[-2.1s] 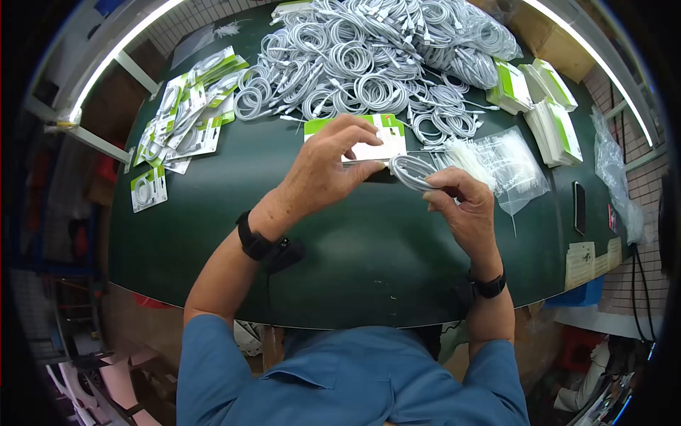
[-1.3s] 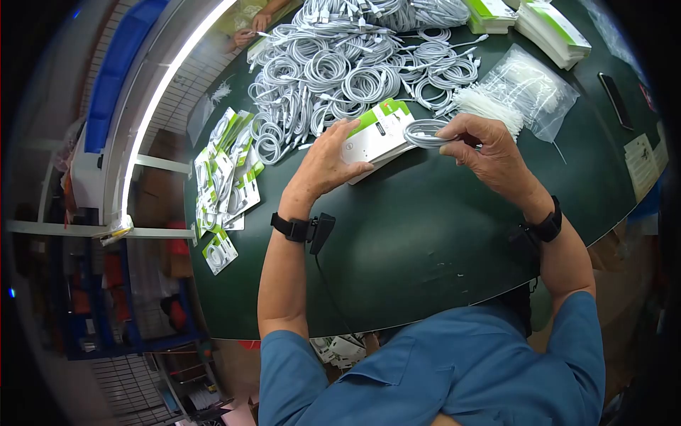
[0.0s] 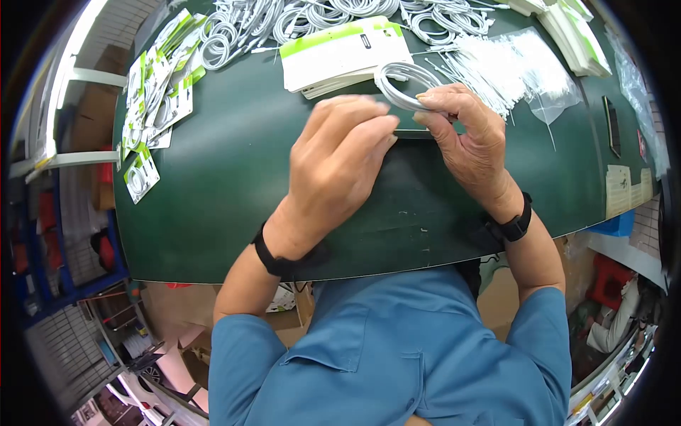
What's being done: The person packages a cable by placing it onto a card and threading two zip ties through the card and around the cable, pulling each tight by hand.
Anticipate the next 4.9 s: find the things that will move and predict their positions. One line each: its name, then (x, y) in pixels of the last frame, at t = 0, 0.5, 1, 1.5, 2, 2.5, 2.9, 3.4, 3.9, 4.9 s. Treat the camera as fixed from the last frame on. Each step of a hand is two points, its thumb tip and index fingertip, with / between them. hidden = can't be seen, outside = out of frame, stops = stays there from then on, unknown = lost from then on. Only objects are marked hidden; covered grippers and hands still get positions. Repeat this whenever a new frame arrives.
coiled white USB cable: (410, 86) (387, 133) (384, 126) (380, 134) (379, 133) (374, 131) (348, 111) (323, 84) (348, 89) (458, 212)
green and white packaging card: (396, 132) (369, 163) (373, 136) (373, 139) (372, 138) (369, 135) (359, 116) (334, 92) (355, 91) (433, 191)
left hand: (387, 127)/(392, 119) (351, 158)/(381, 156) (376, 161)/(387, 139) (378, 139)/(384, 139) (373, 134)/(376, 128) (368, 135)/(371, 134) (340, 116)/(339, 109) (320, 87)/(313, 79) (342, 105)/(337, 92) (410, 201)/(426, 168)
right hand: (419, 113)/(423, 99) (409, 166)/(401, 157) (404, 163)/(399, 148) (397, 169)/(389, 154) (392, 170)/(387, 153) (394, 163)/(384, 140) (458, 85)/(461, 78) (453, 84)/(460, 81) (464, 77)/(463, 73) (454, 89)/(451, 82)

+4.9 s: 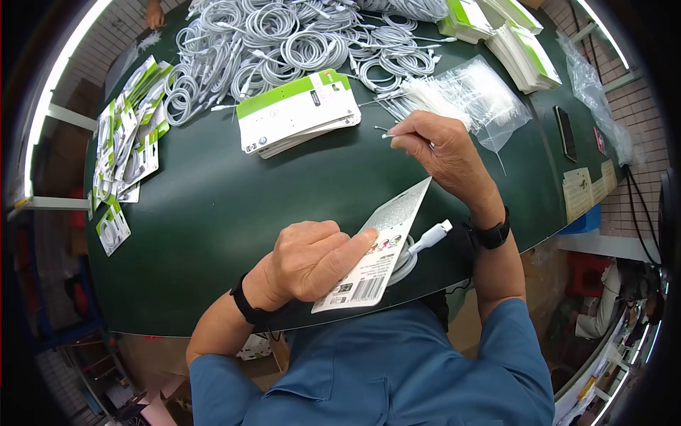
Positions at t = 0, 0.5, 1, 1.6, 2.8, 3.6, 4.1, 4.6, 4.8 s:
coiled white USB cable: (404, 261) (435, 305) (437, 345) (438, 337) (297, 142) (302, 145) (313, 145) (324, 144) (325, 144)
green and white packaging card: (378, 247) (381, 292) (379, 322) (377, 320) (300, 139) (297, 139) (309, 146) (318, 146) (319, 145)
white zip tie: (406, 136) (398, 182) (389, 262) (363, 270) (312, 203) (319, 210) (331, 205) (331, 203) (325, 209)
left hand: (361, 255)/(371, 227) (353, 291)/(370, 267) (354, 322)/(373, 307) (352, 315)/(372, 299) (288, 150)/(286, 132) (292, 146)/(293, 142) (308, 154)/(299, 141) (314, 159)/(306, 142) (313, 155)/(304, 138)
right hand: (397, 141)/(394, 135) (400, 175)/(396, 170) (399, 271)/(389, 256) (369, 273)/(366, 268) (342, 202)/(325, 200) (329, 210)/(317, 202) (332, 185)/(327, 181) stops

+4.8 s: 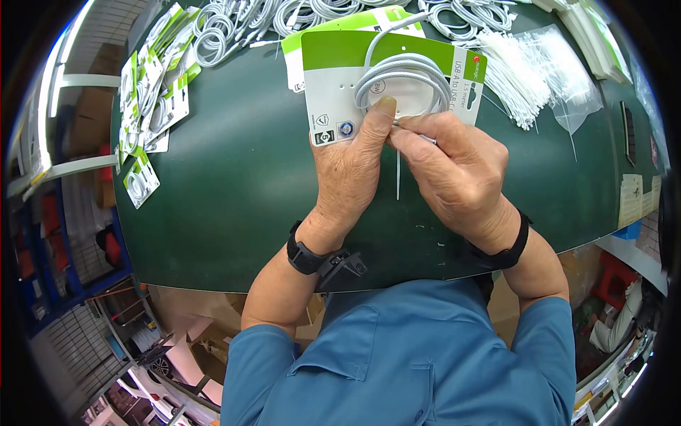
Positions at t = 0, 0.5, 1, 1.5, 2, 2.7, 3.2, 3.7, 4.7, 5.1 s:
coiled white USB cable: (402, 87) (397, 87) (397, 89) (395, 88) (415, 97) (412, 100) (404, 101) (404, 100) (404, 100) (410, 98)
green and white packaging card: (394, 88) (388, 85) (389, 84) (387, 83) (409, 98) (407, 96) (393, 87) (393, 87) (392, 86) (402, 93)
white zip tie: (398, 168) (392, 182) (389, 186) (395, 186) (418, 120) (411, 140) (410, 155) (412, 153) (411, 154) (409, 145)
left hand: (387, 99)/(374, 77) (383, 94)/(366, 69) (382, 94)/(374, 74) (382, 93)/(369, 73) (407, 110)/(405, 98) (402, 114)/(400, 102) (392, 108)/(390, 100) (395, 109)/(392, 101) (395, 112)/(399, 105) (402, 122)/(404, 111)
right hand: (408, 145)/(400, 133) (398, 166)/(399, 154) (393, 180)/(394, 167) (396, 177)/(395, 166) (421, 114)/(433, 105) (430, 141)/(412, 122) (422, 161)/(413, 152) (425, 142)/(416, 137) (421, 140)/(415, 137) (421, 136)/(415, 130)

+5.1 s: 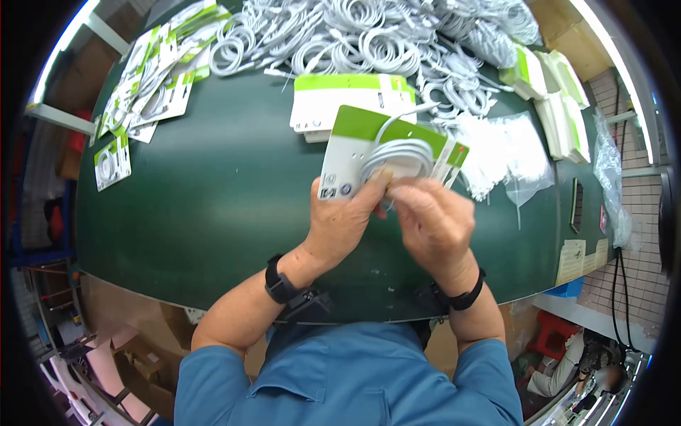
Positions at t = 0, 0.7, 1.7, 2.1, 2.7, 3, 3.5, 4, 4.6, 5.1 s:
coiled white USB cable: (397, 162) (386, 167) (418, 268) (400, 267) (409, 232) (395, 173) (390, 174) (378, 206) (393, 210) (392, 188)
green and white packaging card: (392, 157) (388, 162) (414, 242) (384, 221) (387, 207) (400, 161) (401, 183) (397, 204) (402, 208) (401, 185)
white zip tie: (389, 200) hidden (420, 201) (407, 203) (415, 190) (406, 195) (389, 203) hidden hidden hidden
left hand: (386, 181)/(389, 171) (378, 168)/(378, 151) (414, 246)/(413, 230) (394, 205)/(388, 204) (396, 199)/(391, 189) (387, 176)/(389, 164) (365, 151)/(336, 100) (370, 200)/(374, 164) (375, 196)/(397, 170) (368, 177)/(382, 167)
right hand: (400, 195)/(399, 189) (467, 172)/(479, 170) (424, 185)/(425, 193) (419, 204)/(421, 206) (431, 182)/(431, 181) (457, 155)/(451, 148) (438, 174)/(433, 154) (418, 192)/(416, 177) (404, 187)/(409, 175) (412, 177)/(423, 170)

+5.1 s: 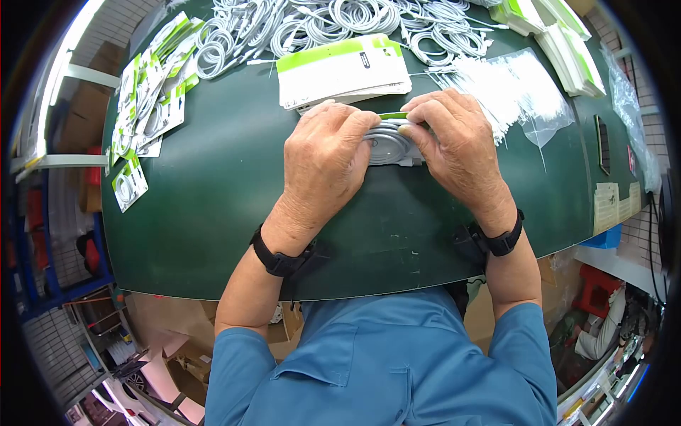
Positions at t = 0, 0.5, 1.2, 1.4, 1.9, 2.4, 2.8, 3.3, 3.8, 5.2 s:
coiled white USB cable: (387, 143) (389, 144) (404, 161) (407, 163) (409, 166) (411, 167) (413, 172) (419, 182) (410, 176) (412, 176)
green and white packaging card: (396, 138) (395, 138) (421, 154) (421, 156) (423, 158) (426, 161) (430, 167) (433, 179) (424, 171) (427, 171)
white zip tie: hidden hidden (406, 129) (407, 132) (412, 133) (416, 135) (418, 140) (424, 151) (415, 142) (421, 145)
white zip tie: hidden hidden hidden hidden hidden (463, 95) (467, 83) (447, 106) (437, 101) (416, 120)
left hand: (360, 137)/(370, 123) (363, 134)/(375, 124) (375, 153)/(389, 145) (377, 157)/(390, 147) (381, 156)/(395, 148) (382, 160)/(397, 152) (383, 165)/(401, 156) (397, 173)/(405, 169) (380, 167)/(396, 161) (384, 164)/(404, 159)
right hand: (407, 128)/(416, 118) (410, 134)/(419, 130) (458, 109)/(467, 101) (459, 111)/(466, 107) (463, 103)/(466, 101) (468, 98)/(465, 96) (467, 88)/(468, 87) (447, 97)/(442, 93) (434, 105)/(422, 102) (415, 111)/(414, 114)

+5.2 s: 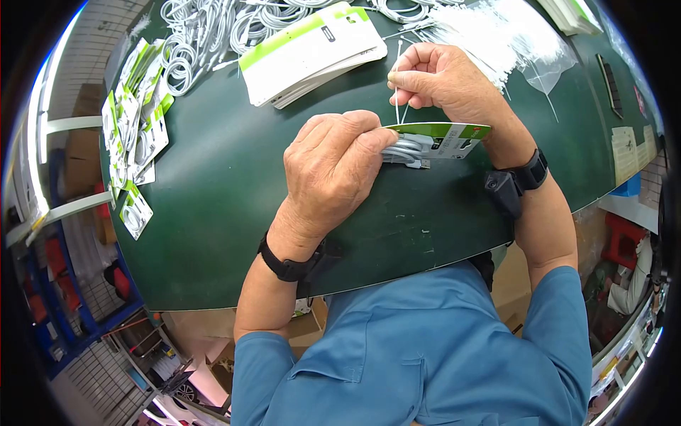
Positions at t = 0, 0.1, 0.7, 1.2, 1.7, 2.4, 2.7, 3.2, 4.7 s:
coiled white USB cable: (401, 151) (401, 151) (403, 153) (406, 159) (410, 159) (374, 160) (387, 163) (392, 163) (384, 164)
green and white packaging card: (418, 142) (418, 142) (420, 144) (420, 147) (421, 149) (385, 157) (387, 164) (392, 166) (386, 167)
white zip tie: (397, 85) (396, 86) (388, 97) (399, 132) (394, 133) (366, 123) (370, 106) (373, 100) (387, 149)
left hand: (369, 142)/(386, 134) (369, 141)/(386, 133) (370, 146)/(386, 139) (376, 156)/(387, 149) (378, 156)/(386, 152) (355, 148)/(359, 129) (363, 153)/(367, 140) (372, 147)/(372, 142) (364, 146)/(376, 131)
right hand: (393, 76)/(394, 79) (391, 78)/(394, 81) (386, 113)/(394, 117) (388, 109)/(382, 114) (390, 99)/(377, 112) (380, 128)/(375, 114) (371, 103)/(375, 100) (370, 94)/(376, 89) (381, 146)/(361, 142)

